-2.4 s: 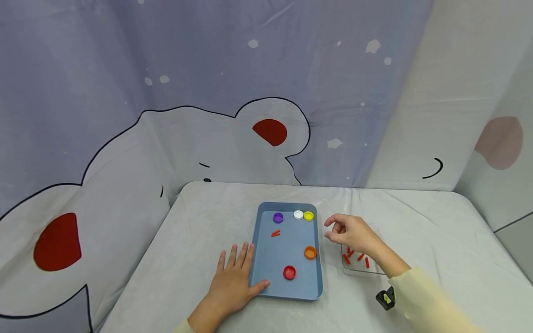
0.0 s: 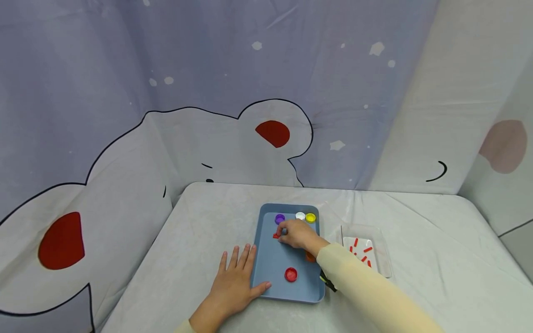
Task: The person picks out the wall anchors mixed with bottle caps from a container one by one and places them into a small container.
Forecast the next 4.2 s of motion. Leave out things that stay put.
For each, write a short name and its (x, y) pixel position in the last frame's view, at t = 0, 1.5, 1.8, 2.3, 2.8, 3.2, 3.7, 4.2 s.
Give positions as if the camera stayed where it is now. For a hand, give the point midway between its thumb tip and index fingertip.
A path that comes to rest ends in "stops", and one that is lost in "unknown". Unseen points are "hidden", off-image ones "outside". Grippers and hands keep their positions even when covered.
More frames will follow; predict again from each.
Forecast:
small red wall anchor: (277, 237) (281, 238) (283, 236) (289, 228) (306, 227) (329, 229) (352, 233) (366, 235)
right hand: (276, 237) (277, 241) (279, 240) (285, 232) (304, 230) (325, 231) (347, 235) (360, 237)

